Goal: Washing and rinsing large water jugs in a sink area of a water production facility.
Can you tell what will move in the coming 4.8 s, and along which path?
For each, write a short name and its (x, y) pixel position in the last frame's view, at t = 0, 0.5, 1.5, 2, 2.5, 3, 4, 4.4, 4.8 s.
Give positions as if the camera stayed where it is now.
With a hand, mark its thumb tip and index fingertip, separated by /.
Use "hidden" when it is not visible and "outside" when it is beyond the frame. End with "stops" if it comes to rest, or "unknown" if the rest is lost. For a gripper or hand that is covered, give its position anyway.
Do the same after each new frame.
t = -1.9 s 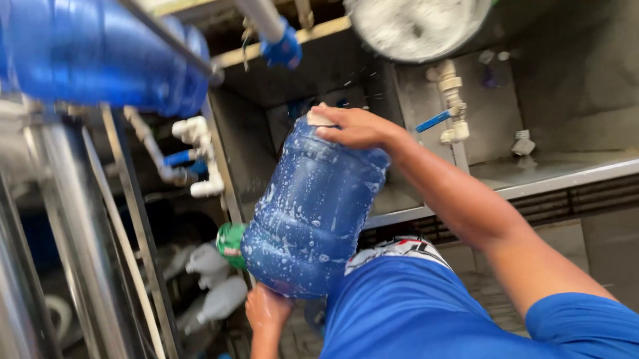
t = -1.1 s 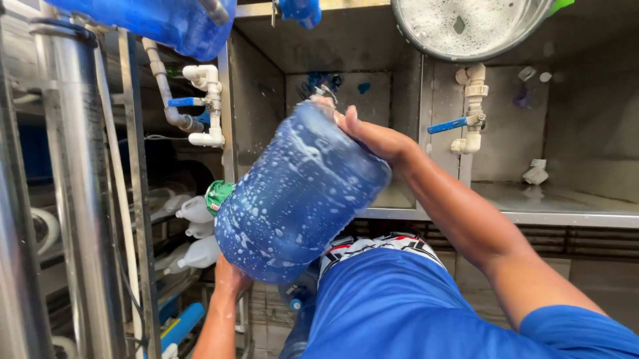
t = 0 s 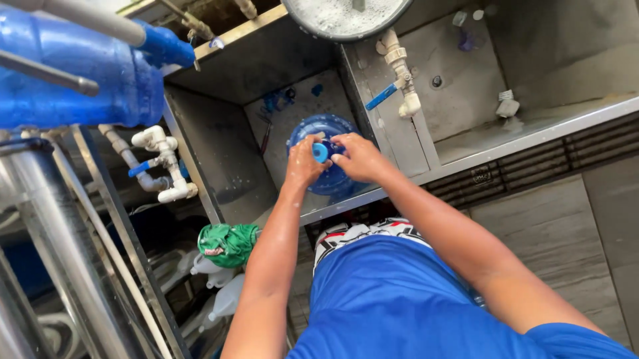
blue water jug with tan label: (327, 155) (333, 151) (327, 148) (324, 143) (321, 149) (324, 149) (323, 156) (281, 200) (336, 231)
round blue jug cap: (319, 153) (330, 151) (323, 144) (320, 141) (345, 163) (403, 149) (407, 127) stops
left hand: (330, 160)/(319, 141) (337, 156)/(327, 144) (324, 152)/(317, 136) (320, 148)/(316, 130) (322, 167)/(315, 142) (347, 165)/(342, 149) (321, 163)/(315, 141) (289, 225)/(271, 191) unknown
right hand: (334, 157)/(333, 140) (334, 150)/(339, 147) (325, 149)/(329, 138) (319, 147)/(320, 136) (343, 173)/(349, 163) (393, 159)/(402, 159) (388, 187)/(393, 178) (359, 197)/(365, 187) (544, 308)/(504, 210)

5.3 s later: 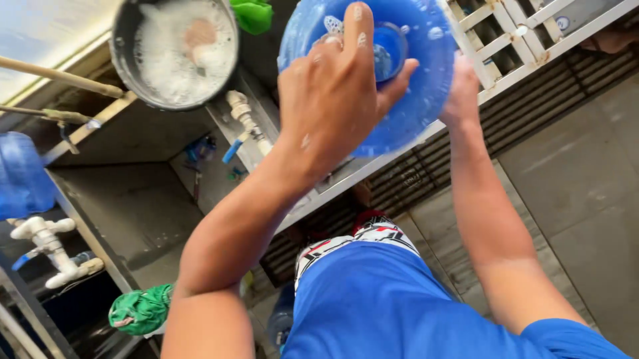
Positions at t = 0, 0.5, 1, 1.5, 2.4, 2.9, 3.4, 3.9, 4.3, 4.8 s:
blue water jug with tan label: (367, 70) (364, 82) (380, 89) (365, 104) stops
blue water jug with white label: (432, 308) (432, 308) (432, 308) (432, 308) (334, 349) outside (177, 308) (192, 200) (236, 199) (242, 189)
round blue jug cap: (446, 335) (446, 335) (446, 335) (446, 335) outside outside outside (171, 221) (212, 206) (218, 179)
left hand: (411, 65)/(357, 14) (376, 79)/(357, 67) (393, 98)/(375, 72) (330, 191)/(332, 192) outside outside outside (120, 233)/(94, 232) (146, 227)/(130, 223) (97, 229)/(96, 202)
right hand: (431, 68)/(434, 60) (394, 103)/(396, 99) (400, 97)/(401, 89) (297, 142)/(300, 144) outside (211, 297)/(212, 294) (136, 296)/(113, 272) (108, 233)/(108, 211) (134, 233)/(142, 221) (124, 204)/(126, 203)

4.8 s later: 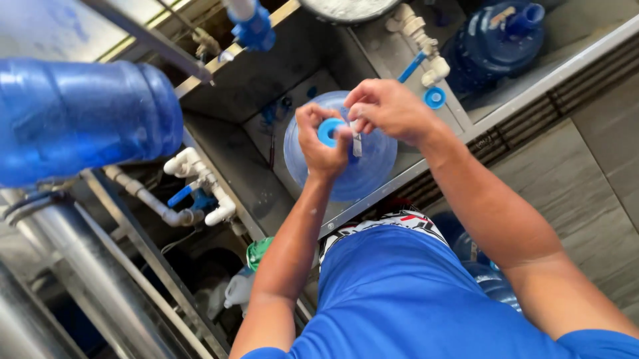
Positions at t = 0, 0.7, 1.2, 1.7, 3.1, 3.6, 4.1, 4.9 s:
blue water jug with white label: (341, 148) (347, 153) (341, 162) (335, 154) (359, 168) (359, 142) (345, 143) (320, 107)
round blue jug cap: (332, 132) (310, 121) (344, 138) (361, 127) hidden (447, 113) stops
left hand: (354, 131)/(324, 112) (267, 108)/(300, 102) (316, 123)/(323, 100) (375, 147)/(353, 95) (387, 124)/(376, 106) (349, 138)/(330, 126) (322, 162)/(315, 174) (347, 199)/(348, 204)
right hand: (352, 115)/(348, 116) (326, 113)/(328, 117) (344, 155)/(322, 122) (361, 143)/(354, 114) (381, 91)/(386, 103) (434, 117)/(453, 99) outside outside

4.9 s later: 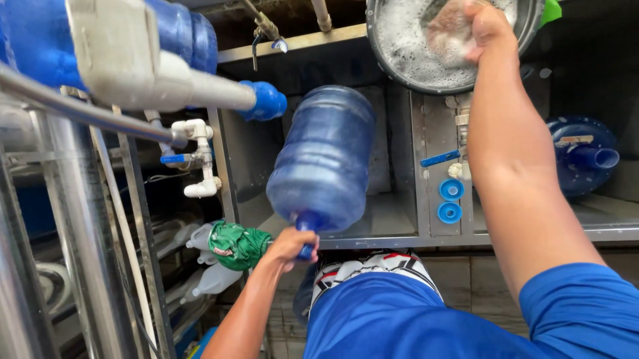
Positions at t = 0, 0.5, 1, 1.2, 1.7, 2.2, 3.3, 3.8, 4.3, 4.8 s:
blue water jug with white label: (323, 160) (321, 156) (301, 164) (307, 154) (297, 143) (331, 155) (306, 153) (323, 172) (308, 176) (294, 165)
soapy pinkish scrub pad: (449, 30) (324, 138) (328, 90) (363, 136) (434, 55) (393, 72) (366, 177) (308, 176) (364, 142) (354, 186)
left hand: (314, 240)/(313, 243) (315, 241)/(311, 245) (292, 251)/(288, 252) (304, 248)/(306, 248) (293, 243)/(302, 240) (335, 229)/(337, 232) (332, 226)/(335, 226) (319, 259)/(318, 263) (301, 278)/(306, 275) (299, 259)/(305, 256)
right hand: (454, 3)/(438, 5) (313, 158)/(298, 144) (321, 117)/(316, 99) (359, 141)/(344, 133) (440, 36)/(422, 46) (397, 38)/(375, 57) (369, 184)/(352, 169) (297, 189)/(294, 166) (352, 150)/(335, 142) (344, 188)/(329, 172)

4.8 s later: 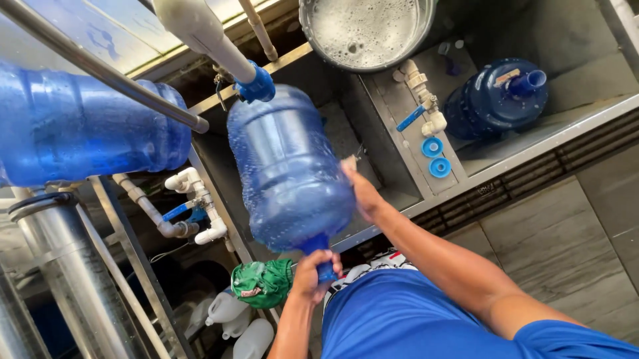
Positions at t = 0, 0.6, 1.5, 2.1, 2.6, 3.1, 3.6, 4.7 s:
blue water jug with white label: (290, 170) (311, 208) (324, 249) (331, 255) (323, 253) (325, 249) (316, 219) outside
soapy pinkish scrub pad: (348, 167) (294, 180) (333, 184) (311, 167) (331, 173) (332, 172) hidden hidden
left hand: (326, 255)/(331, 252) (308, 296)/(286, 288) (311, 331)/(298, 315) (310, 332)/(298, 314) (316, 330)/(300, 312) (311, 331)/(302, 317) (314, 307)/(295, 295) (322, 211)/(306, 209)
right hand: (341, 169)/(322, 165) (286, 203)/(275, 193) (358, 187)/(330, 183) (320, 171)/(303, 174) (337, 177)/(325, 173) (341, 179)/(338, 190) (374, 53)/(383, 48) outside

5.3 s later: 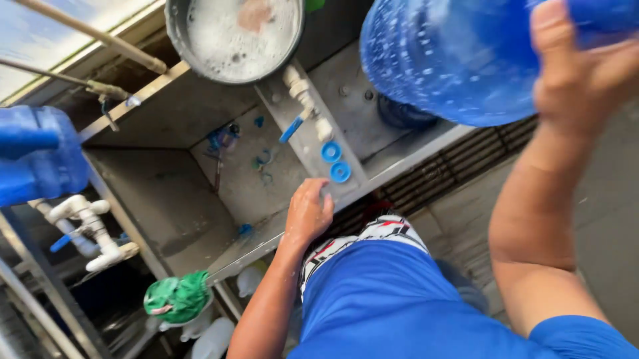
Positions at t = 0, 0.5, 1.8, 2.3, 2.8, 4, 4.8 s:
blue water jug with white label: (464, 55) (371, 19) hidden hidden (385, 13) stops
blue water jug with cap: hidden hidden outside outside outside (214, 164) (175, 162)
soapy pinkish scrub pad: (255, 14) (255, 14) hidden hidden hidden outside (173, 94)
left hand: (330, 193)/(327, 178) (360, 161)/(362, 145) outside outside outside (234, 243)/(234, 245) (218, 241)/(220, 244)
right hand: (534, 34)/(567, 8) (377, 20)/outside (298, 342)/(292, 343) outside (279, 286)/(272, 281) (267, 9)/outside (188, 120)/(170, 105)

